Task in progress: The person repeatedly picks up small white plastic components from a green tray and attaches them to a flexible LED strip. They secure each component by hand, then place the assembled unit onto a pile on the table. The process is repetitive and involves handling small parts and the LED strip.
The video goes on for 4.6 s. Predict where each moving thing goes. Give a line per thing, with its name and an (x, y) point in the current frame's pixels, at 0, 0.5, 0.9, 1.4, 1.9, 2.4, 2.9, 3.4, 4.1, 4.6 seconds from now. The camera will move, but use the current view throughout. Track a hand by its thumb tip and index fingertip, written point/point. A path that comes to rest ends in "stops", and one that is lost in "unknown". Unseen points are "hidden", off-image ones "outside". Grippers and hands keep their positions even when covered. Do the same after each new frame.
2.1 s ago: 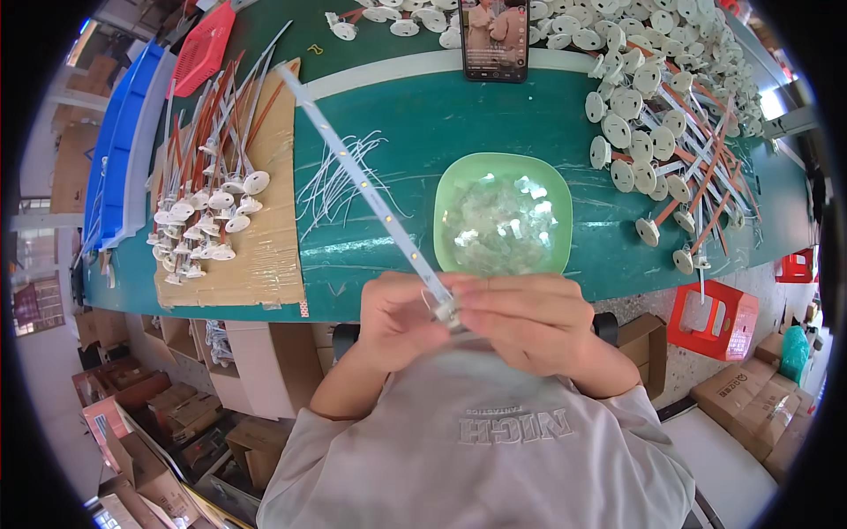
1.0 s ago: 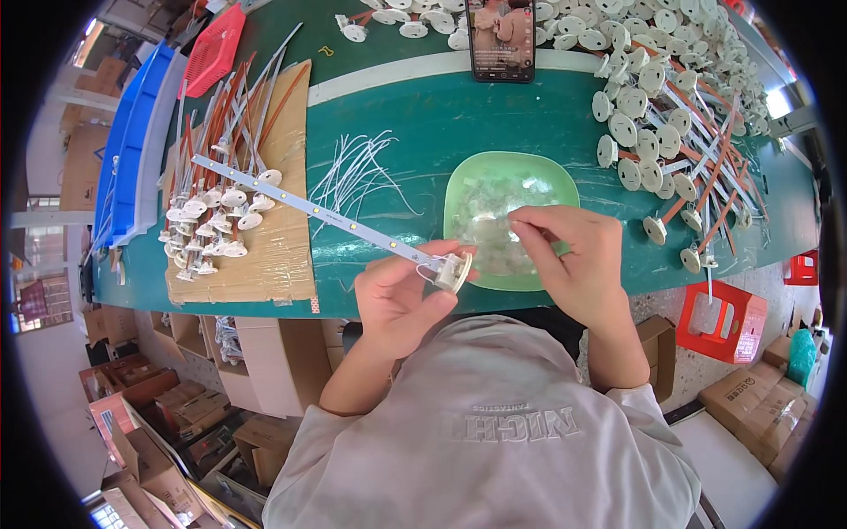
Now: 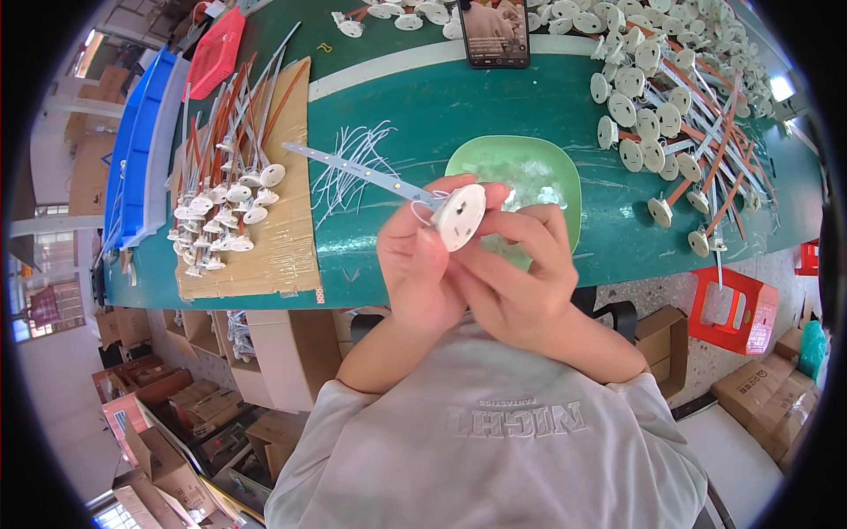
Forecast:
LED strip with white round base: (381, 180) (367, 200) (354, 216) (371, 250) (356, 253) (353, 254) (339, 230) (338, 211) (179, 149) (180, 145)
small clear plastic tab: hidden hidden hidden (482, 258) (500, 285) (485, 276) hidden hidden hidden hidden
left hand: (416, 246)/(462, 174) (365, 260)/(441, 176) (376, 298)/(441, 190) (363, 392)/(437, 251) (432, 339)/(434, 224) (471, 309)/(459, 219) (461, 303)/(461, 225) (455, 305)/(461, 237) (181, 206)/(166, 205) (275, 219)/(263, 212)
right hand: (462, 260)/(461, 244) (454, 279)/(445, 263) (467, 272)/(463, 256) (477, 275)/(481, 263) (512, 287)/(519, 278) (498, 278)/(499, 268) (487, 284)/(484, 273) (468, 294)/(474, 274) (688, 244)/(684, 261) (703, 215)/(687, 227)

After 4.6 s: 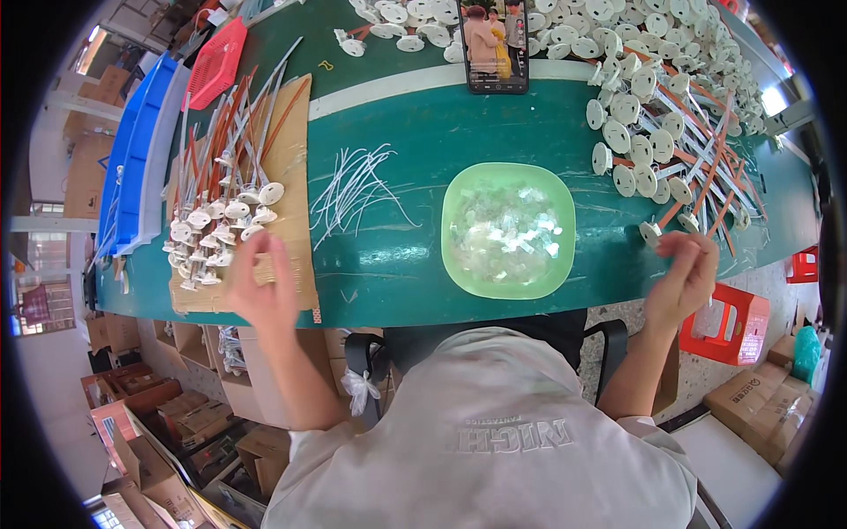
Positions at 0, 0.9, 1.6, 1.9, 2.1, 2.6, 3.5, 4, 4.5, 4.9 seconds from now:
LED strip with white round base: hidden (711, 159) (624, 283) (592, 188) (560, 215) (417, 219) (346, 213) (346, 216) (337, 211) (331, 227)
small clear plastic tab: hidden hidden hidden hidden hidden hidden hidden hidden (525, 224) (515, 238)
left hand: (273, 238)/(261, 230) (318, 233)/(314, 231) (547, 382)/(567, 322) (535, 371)/(555, 321) (508, 369)/(532, 315) (483, 368)/(508, 293) (456, 324)/(454, 249) (461, 327)/(456, 253) (458, 316)/(450, 235) (450, 313)/(431, 228)
right hand: (694, 236)/(679, 248) (701, 183)/(710, 200) (602, 306)/(582, 303) (553, 316)/(542, 311) (534, 304)/(555, 248) (509, 336)/(509, 334) (525, 248)/(524, 228) (522, 245)/(521, 237) (539, 225)/(537, 219) (528, 237)/(528, 231)

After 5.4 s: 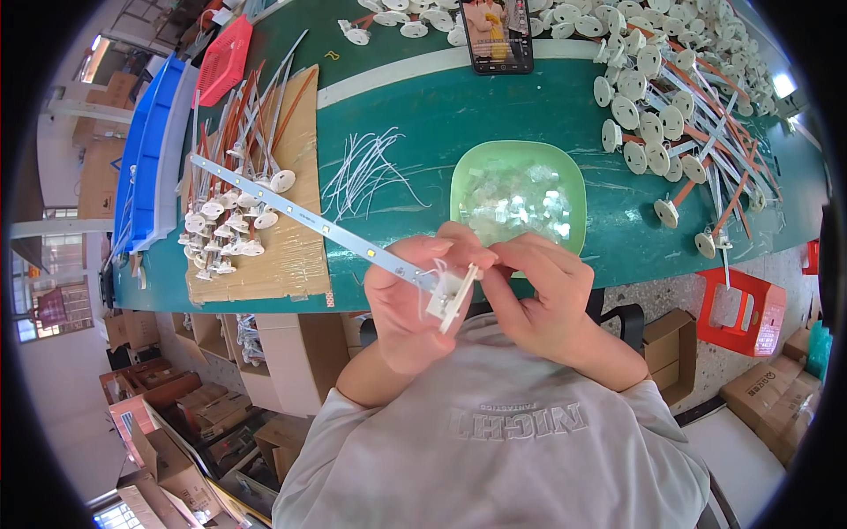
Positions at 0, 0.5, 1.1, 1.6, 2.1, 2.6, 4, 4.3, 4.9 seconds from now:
LED strip with white round base: (331, 231) (332, 246) (328, 248) (351, 243) (352, 248) (350, 267) (300, 215) (196, 159) (195, 159)
small clear plastic tab: (505, 244) (478, 283) (506, 275) (485, 271) (484, 276) hidden hidden hidden hidden
left hand: (440, 361)/(429, 241) (390, 411)/(410, 285) (473, 327)/(433, 218) (471, 303)/(448, 213) (471, 304)/(457, 220) (487, 316)/(473, 245) (411, 262)/(402, 207) (201, 217)/(188, 219) (202, 215)/(180, 217)
right hand: (483, 265)/(488, 255) (484, 284)/(492, 274) (522, 272)/(523, 265) (503, 267)/(505, 260) (501, 273)/(504, 265) (505, 285)/(499, 272) (471, 276)/(473, 255) (612, 229)/(621, 221) (720, 219)/(732, 215)

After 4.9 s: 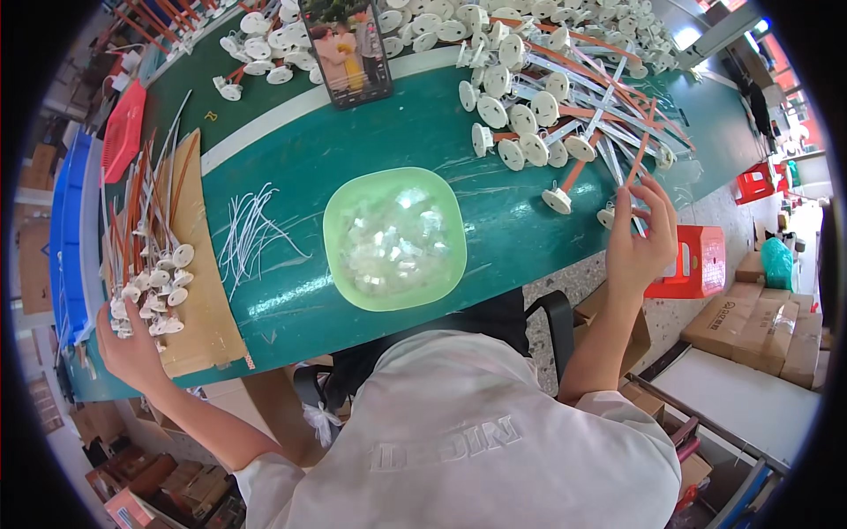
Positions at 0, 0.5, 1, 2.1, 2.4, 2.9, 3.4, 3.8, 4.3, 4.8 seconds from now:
LED strip with white round base: hidden hidden (618, 98) (401, 209) (321, 213) (268, 225) (206, 262) (212, 259) (203, 215) (211, 214)
small clear plastic tab: hidden hidden hidden hidden hidden hidden hidden (385, 252) (374, 236) (372, 237)
left hand: (123, 300)/(104, 305) (207, 314)/(198, 309) (243, 308)/(234, 302) (400, 364)/(403, 298) (364, 366)/(413, 301) (344, 358)/(374, 290) (305, 322)/(304, 254) (315, 318)/(312, 253) (295, 265)/(303, 193) (308, 260)/(312, 198)
right hand: (622, 191)/(635, 183) (619, 204)/(642, 188) (619, 114)/(623, 99) (470, 363)/(478, 376) (415, 362)/(390, 355) (389, 354)/(363, 345) (418, 247)/(407, 224) (406, 249)/(400, 243) (398, 235)/(392, 230) (396, 244)/(380, 229)

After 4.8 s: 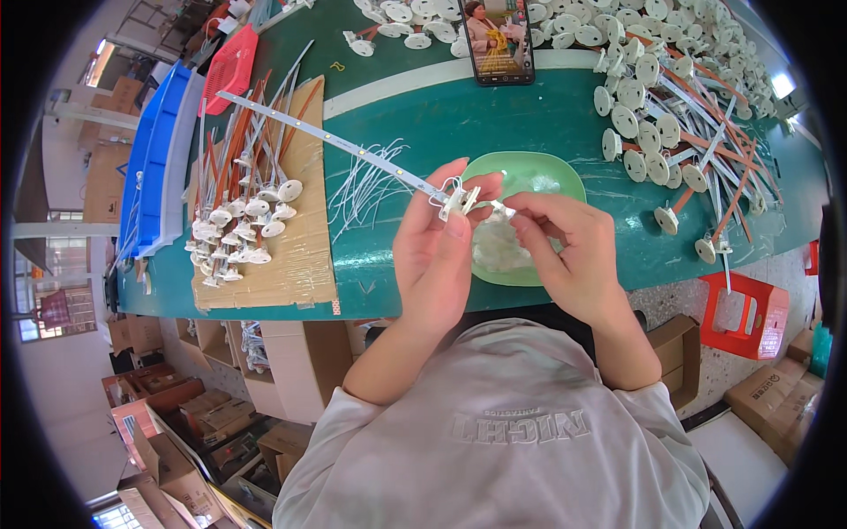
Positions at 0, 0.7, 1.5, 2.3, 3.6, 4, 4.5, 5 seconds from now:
LED strip with white round base: (352, 149) (346, 151) (364, 172) (365, 243) (346, 266) (347, 268) (242, 159) (203, 168)
small clear plastic tab: (504, 210) (502, 231) (498, 273) (503, 272) hidden hidden hidden hidden
left hand: (450, 215)/(458, 159) (454, 219)/(458, 163) (377, 278)/(442, 185) (466, 287)/(450, 180) (472, 333)/(472, 257) (472, 348)/(489, 283) (267, 197)/(264, 193) (220, 202)/(197, 215)
right hand: (524, 223)/(514, 204) (518, 233)/(519, 219) (495, 271)/(501, 258) (517, 274)/(526, 265) (500, 293)/(497, 283) (499, 322)/(496, 314) (567, 271)/(585, 264) (692, 225)/(708, 210)

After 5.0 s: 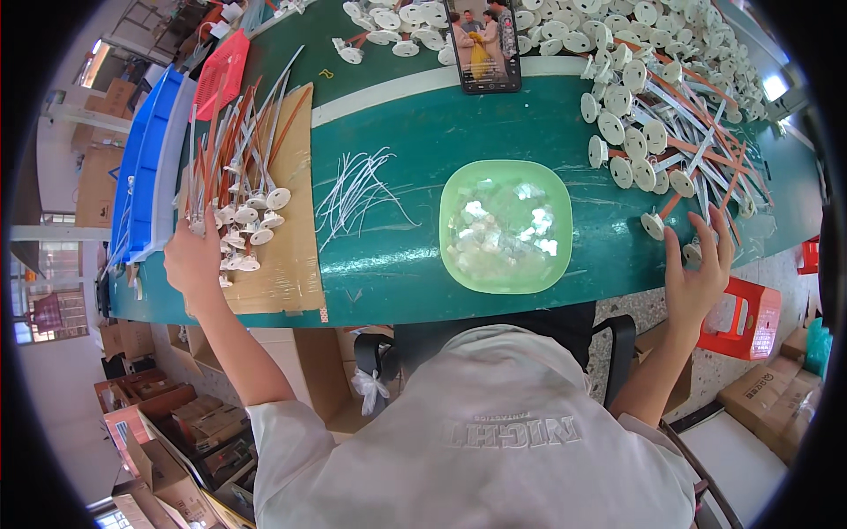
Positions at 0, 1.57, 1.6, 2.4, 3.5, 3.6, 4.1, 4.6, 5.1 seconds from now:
LED strip with white round base: hidden (710, 145) (710, 145) (506, 184) (305, 230) (301, 215) (315, 199) (314, 205) (329, 256)
left hand: (209, 209)/(186, 222) (378, 263)/(378, 263) (377, 267)/(376, 267) (446, 340)/(498, 307) (413, 298)/(429, 254) (399, 294)/(416, 247) (417, 291)/(427, 248) (444, 281)/(449, 235) (434, 302)/(444, 214)
right hand: (680, 230)/(696, 215) (691, 184)/(700, 174) (685, 181)/(695, 169) (501, 345)/(498, 335) (498, 256)/(495, 230) (498, 249)/(493, 220) (519, 241)/(505, 230) (517, 222)/(515, 219) (494, 271)/(493, 262)

